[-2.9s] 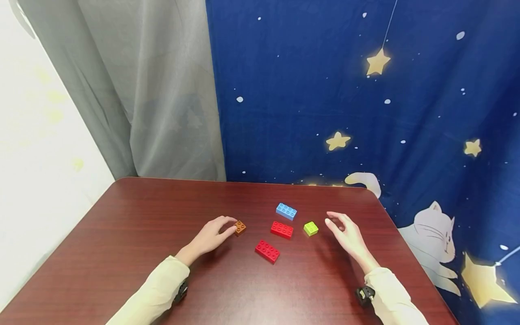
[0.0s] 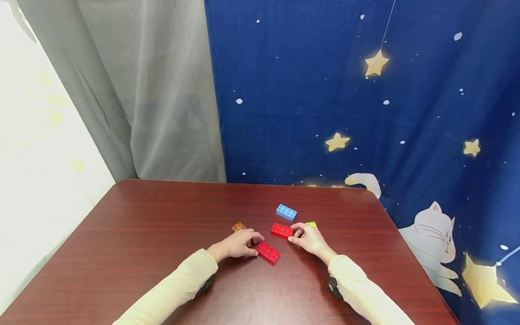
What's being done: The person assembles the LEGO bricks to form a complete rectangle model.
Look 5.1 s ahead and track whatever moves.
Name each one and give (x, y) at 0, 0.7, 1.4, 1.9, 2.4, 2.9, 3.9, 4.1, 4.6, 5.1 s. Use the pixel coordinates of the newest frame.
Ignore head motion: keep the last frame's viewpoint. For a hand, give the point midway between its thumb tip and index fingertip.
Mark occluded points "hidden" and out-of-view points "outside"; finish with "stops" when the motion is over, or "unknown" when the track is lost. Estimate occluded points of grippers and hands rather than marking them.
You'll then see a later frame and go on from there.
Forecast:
red rectangular LEGO brick: (268, 253) (267, 250) (265, 244) (264, 240) stops
left hand: (256, 249) (253, 247) (251, 244) (251, 241) stops

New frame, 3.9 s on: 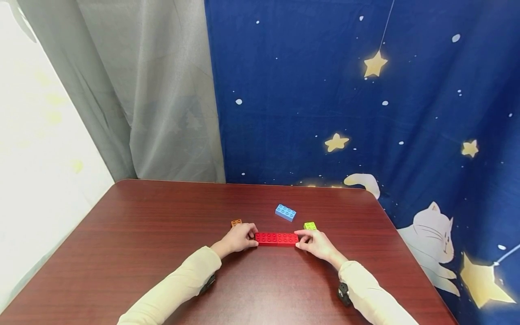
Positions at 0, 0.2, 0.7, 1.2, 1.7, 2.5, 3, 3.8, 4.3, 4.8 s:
right hand: (291, 240) (291, 240) (292, 226) (292, 217) (292, 216) (289, 216) (290, 216) (294, 215) (295, 218) (295, 222)

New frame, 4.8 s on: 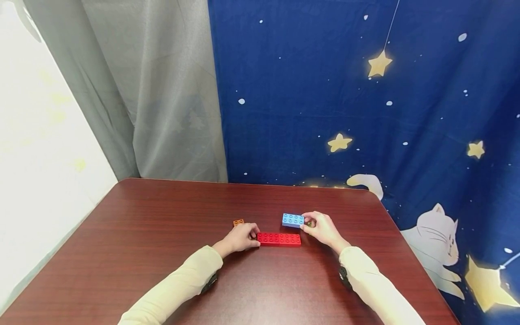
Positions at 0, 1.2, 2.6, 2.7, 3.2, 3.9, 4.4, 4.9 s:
blue rectangular LEGO brick: (293, 220) (285, 233) (280, 235) stops
left hand: (255, 241) (255, 241) (257, 240) (260, 238) (271, 237) stops
right hand: (298, 223) (289, 235) (283, 238) stops

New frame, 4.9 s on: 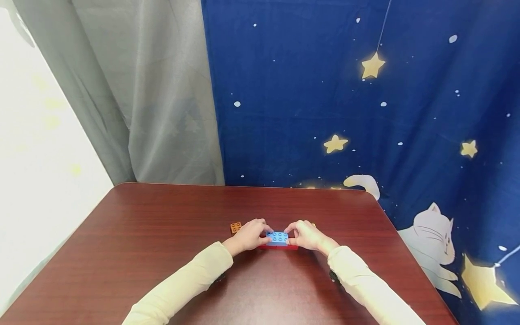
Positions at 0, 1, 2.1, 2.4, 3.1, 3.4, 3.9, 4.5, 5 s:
right hand: (281, 239) (280, 240) (283, 237) (290, 234) (308, 227) (310, 229) (309, 229) (308, 232) (308, 234)

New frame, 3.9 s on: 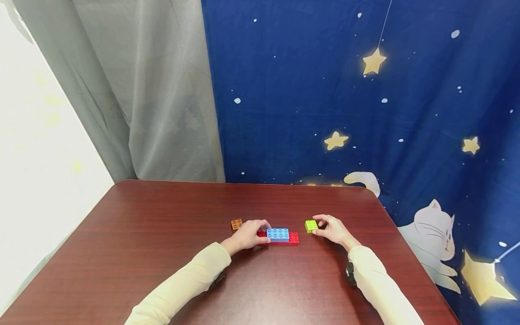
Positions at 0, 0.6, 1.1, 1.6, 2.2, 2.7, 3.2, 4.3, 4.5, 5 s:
lime green square LEGO brick: (311, 226) (311, 227) (311, 229) (309, 232) (304, 232) (297, 235) stops
right hand: (309, 226) (308, 229) (308, 231) (307, 234) (301, 234) (293, 236) stops

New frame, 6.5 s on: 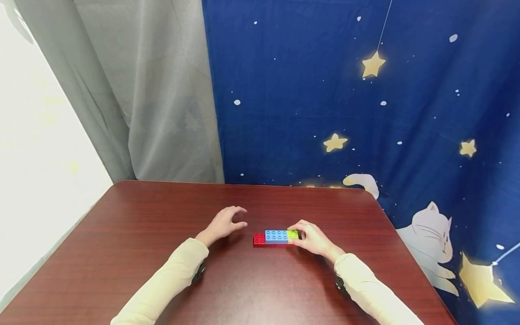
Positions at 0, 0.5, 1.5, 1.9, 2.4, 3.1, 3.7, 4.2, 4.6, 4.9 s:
orange-brown square LEGO brick: (235, 225) (235, 225) (236, 226) (239, 230) (245, 232) (253, 234) (259, 233) stops
left hand: (242, 219) (232, 226) (229, 229) (231, 232) (238, 233) (246, 236) (252, 236) (254, 237) (257, 237) (258, 237)

